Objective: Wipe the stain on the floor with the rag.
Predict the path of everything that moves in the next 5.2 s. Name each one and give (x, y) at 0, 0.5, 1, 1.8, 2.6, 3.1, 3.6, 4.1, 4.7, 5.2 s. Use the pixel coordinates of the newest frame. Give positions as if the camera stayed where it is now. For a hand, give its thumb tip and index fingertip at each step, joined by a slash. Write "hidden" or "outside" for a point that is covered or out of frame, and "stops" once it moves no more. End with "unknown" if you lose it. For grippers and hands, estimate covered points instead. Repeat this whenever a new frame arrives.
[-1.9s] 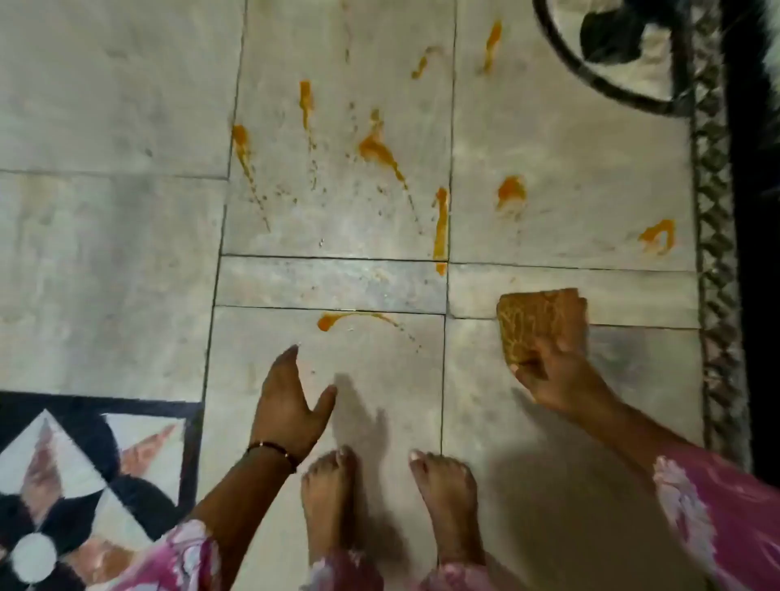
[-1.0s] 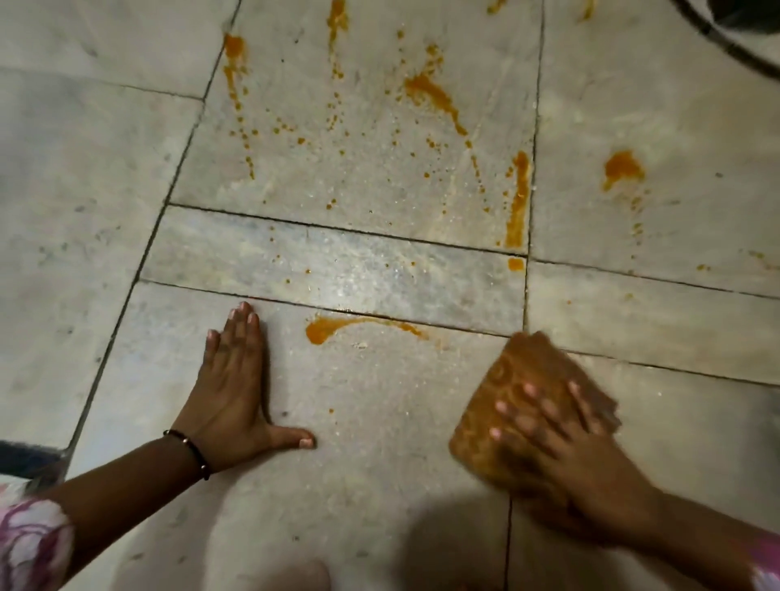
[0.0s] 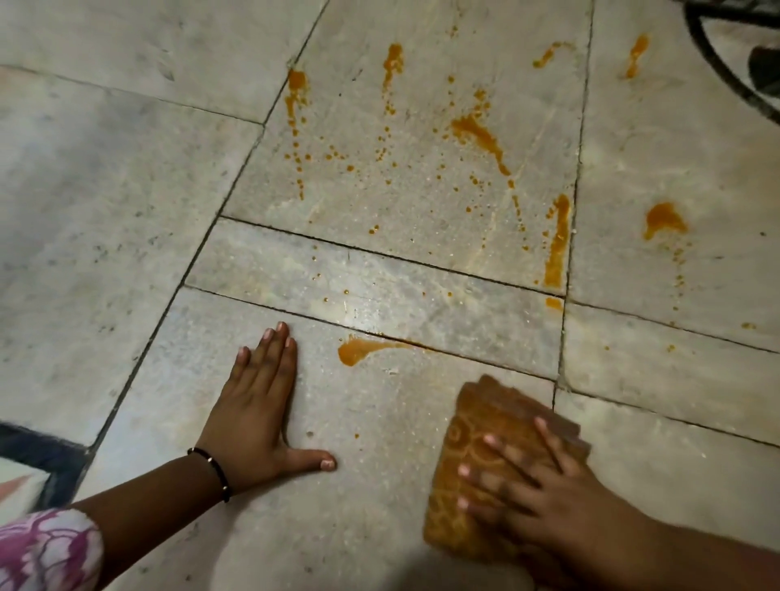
mustard-brown patterned rag: (502, 469) (467, 449) (466, 412) (379, 295) (433, 341) (472, 337) (492, 337) (487, 319) (509, 376) (445, 329)
left hand: (340, 456)/(293, 341) (337, 455)/(294, 349) (334, 444)/(291, 352) (350, 434)/(290, 330) (351, 413)/(291, 319) (350, 411)/(295, 325) (350, 411)/(295, 325) (347, 410)/(295, 328) (346, 409)/(296, 327) (354, 412)/(317, 325)
right hand: (498, 542)/(451, 489) (426, 518)/(413, 438) (426, 464)/(424, 394) (350, 328)/(342, 284) (387, 380)/(398, 334) (421, 365)/(436, 315) (440, 354)/(461, 308) (442, 336)/(461, 286) (455, 387)/(484, 340) (406, 356)/(415, 303)

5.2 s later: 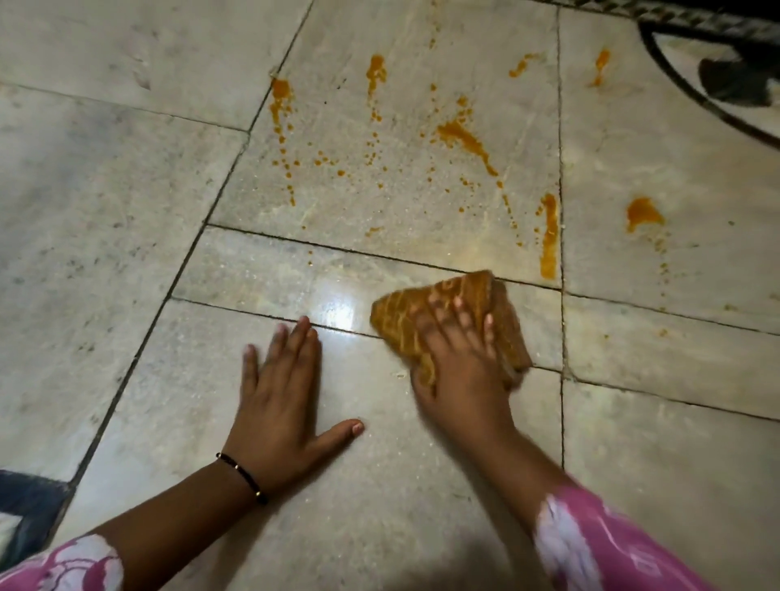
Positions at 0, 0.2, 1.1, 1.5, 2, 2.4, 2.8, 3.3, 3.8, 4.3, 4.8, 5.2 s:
mustard-brown patterned rag: (451, 327) (563, 407) (520, 314) (601, 311) (602, 350) (535, 380) (501, 273) (519, 255) (467, 247) (408, 228) (504, 297) (446, 359)
left hand: (365, 418)/(319, 331) (417, 397)/(390, 305) (427, 392)/(407, 309) (429, 391)/(408, 308) (429, 390)/(408, 307) (428, 388)/(406, 308) (428, 391)/(408, 308) (426, 396)/(397, 301) (348, 381)/(282, 287) (346, 384)/(268, 281) (347, 384)/(273, 281) (366, 383)/(310, 283)
right hand: (413, 357)/(418, 303) (521, 430)/(530, 372) (476, 331)/(489, 292) (545, 299)/(574, 270) (557, 348)/(575, 314) (493, 397)/(498, 351) (456, 283)/(465, 251) (478, 257)/(487, 229) (430, 256)/(433, 221) (376, 245)/(367, 208) (472, 323)/(459, 279) (412, 400)/(396, 350)

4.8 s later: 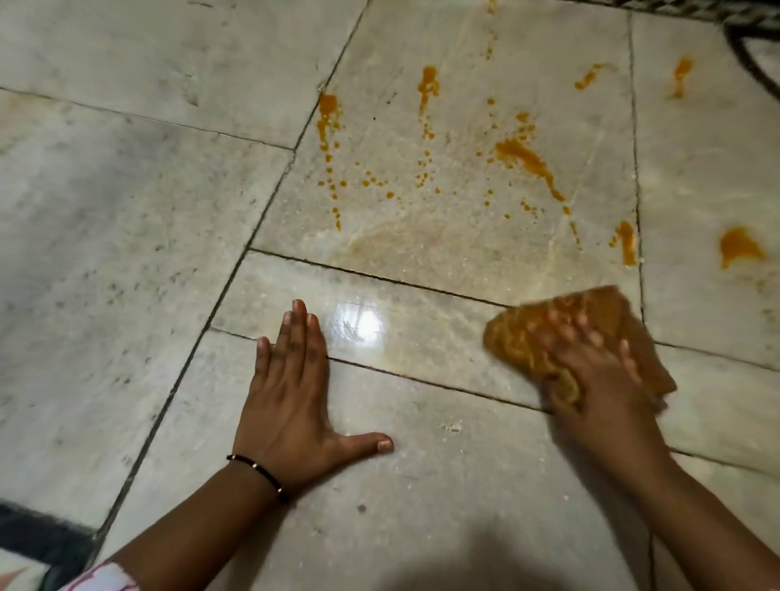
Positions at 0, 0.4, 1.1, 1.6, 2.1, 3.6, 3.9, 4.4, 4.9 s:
mustard-brown patterned rag: (580, 346) (510, 416) (674, 467) (601, 442) (655, 408) outside outside outside outside
left hand: (396, 439)/(317, 315) (420, 443)/(358, 320) (465, 455)/(432, 337) (467, 453)/(432, 337) (466, 451)/(431, 337) (714, 444)/(643, 345) (711, 445)/(644, 342) (715, 445)/(647, 339) (717, 446)/(650, 340)
right hand: (540, 373)/(524, 320) (470, 462)/(451, 400) (613, 488)/(617, 424) (572, 497)/(541, 432) (662, 456)/(598, 423) (766, 468)/(735, 379) outside outside outside

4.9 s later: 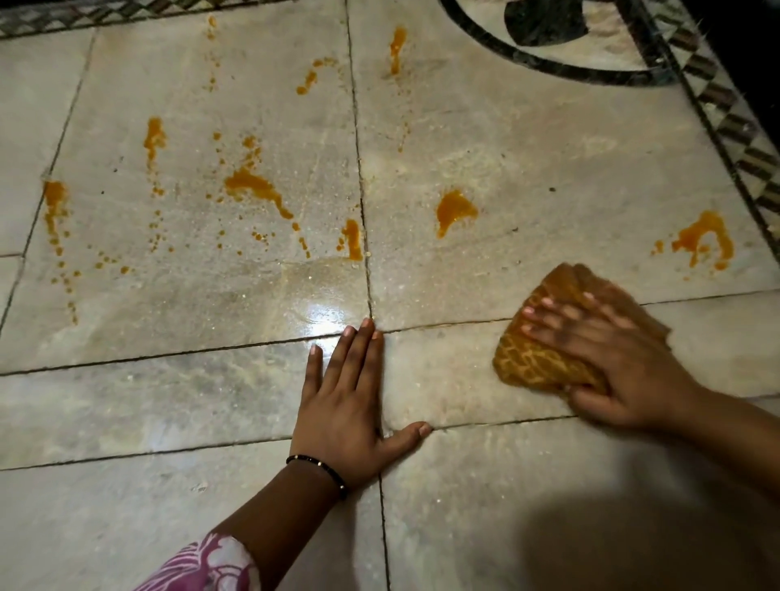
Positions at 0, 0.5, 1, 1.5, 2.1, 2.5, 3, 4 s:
mustard-brown patterned rag: (578, 334) (556, 406) (505, 330) (609, 312) (700, 393) (666, 362) (750, 242) (715, 261)
left hand: (429, 418)/(379, 332) (429, 417)/(379, 333) (428, 415)/(378, 335) (497, 405)/(450, 315) (503, 346)/(484, 281) (503, 344)/(485, 284) (553, 339)/(530, 270) (557, 337)/(518, 264)
right hand: (558, 386)/(524, 321) (538, 478)/(499, 391) (462, 383)/(456, 314) (553, 355)/(560, 275) (742, 394)/(728, 383) (624, 321)/(700, 287) (699, 225)/(750, 192) (672, 261)/(677, 233)

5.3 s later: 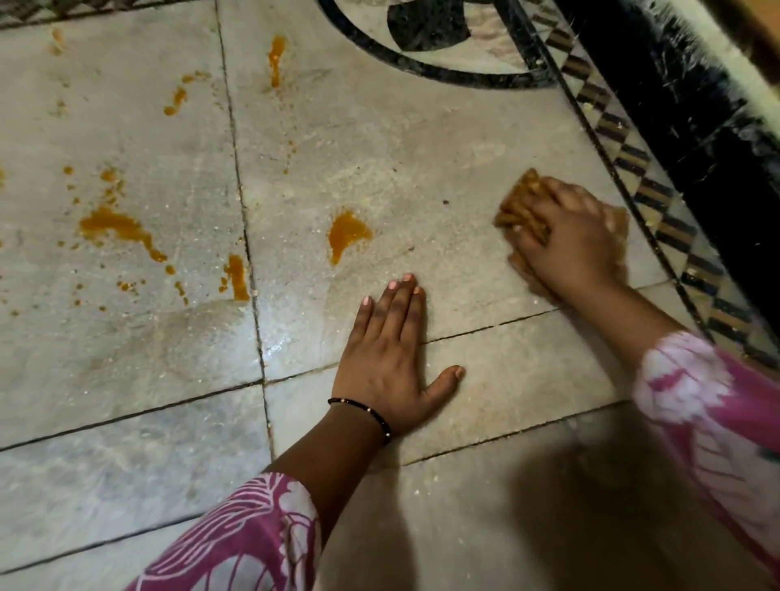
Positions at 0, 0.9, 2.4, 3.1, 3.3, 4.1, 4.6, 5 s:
mustard-brown patterned rag: (558, 232) (436, 316) (333, 220) (244, 285) (220, 363) (239, 344) (192, 381) (110, 336)
left hand: (458, 361)/(416, 288) (333, 390)/(283, 326) (113, 454)/(165, 377) (88, 442)/(137, 380) (90, 447)/(135, 383) (51, 450)/(58, 380) (42, 448)/(58, 381) (41, 452)/(59, 383)
right hand: (510, 229)/(517, 200) (406, 333)/(386, 301) (306, 245)/(282, 194) (178, 299)/(209, 244) (187, 397)/(182, 343) (196, 347)/(218, 300) (147, 385)/(172, 341) (45, 344)/(68, 308)

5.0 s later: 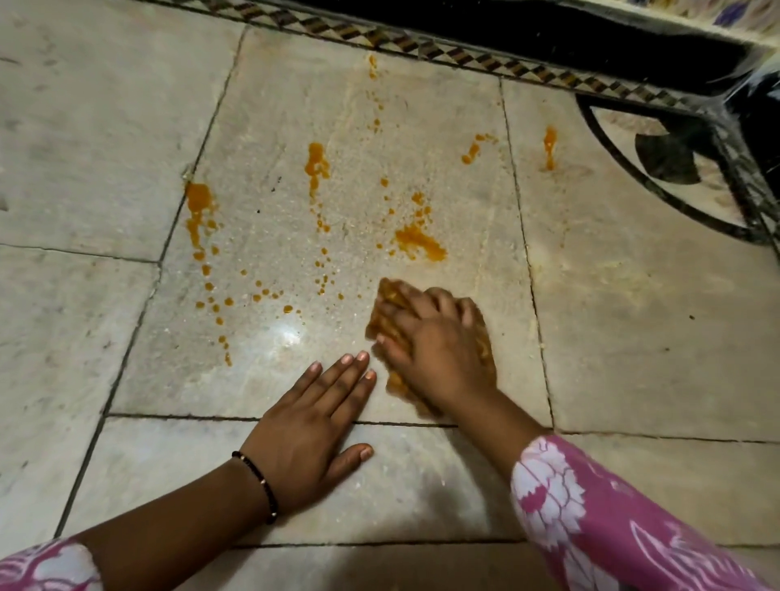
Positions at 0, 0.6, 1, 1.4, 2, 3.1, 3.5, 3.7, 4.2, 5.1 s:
mustard-brown patterned rag: (429, 346) (442, 348) (539, 351) (540, 431) (501, 419) (287, 401) (403, 323) (348, 406) (393, 413) (489, 340)
left hand: (373, 437)/(367, 372) (371, 438)/(368, 372) (369, 439)/(368, 373) (360, 440)/(363, 372) (325, 441)/(306, 357) (180, 424)/(111, 367) (178, 422)/(115, 368) (180, 423)/(114, 369) (241, 393)/(201, 326) (316, 402)/(299, 325)
right hand: (379, 336)/(381, 305) (392, 338)/(400, 309) (506, 317)/(515, 301) (505, 423)/(497, 385) (458, 408)/(461, 373) (222, 441)/(214, 395) (356, 331)/(356, 299) (284, 439)/(278, 394) (353, 454)/(328, 410) (447, 315)/(456, 293)

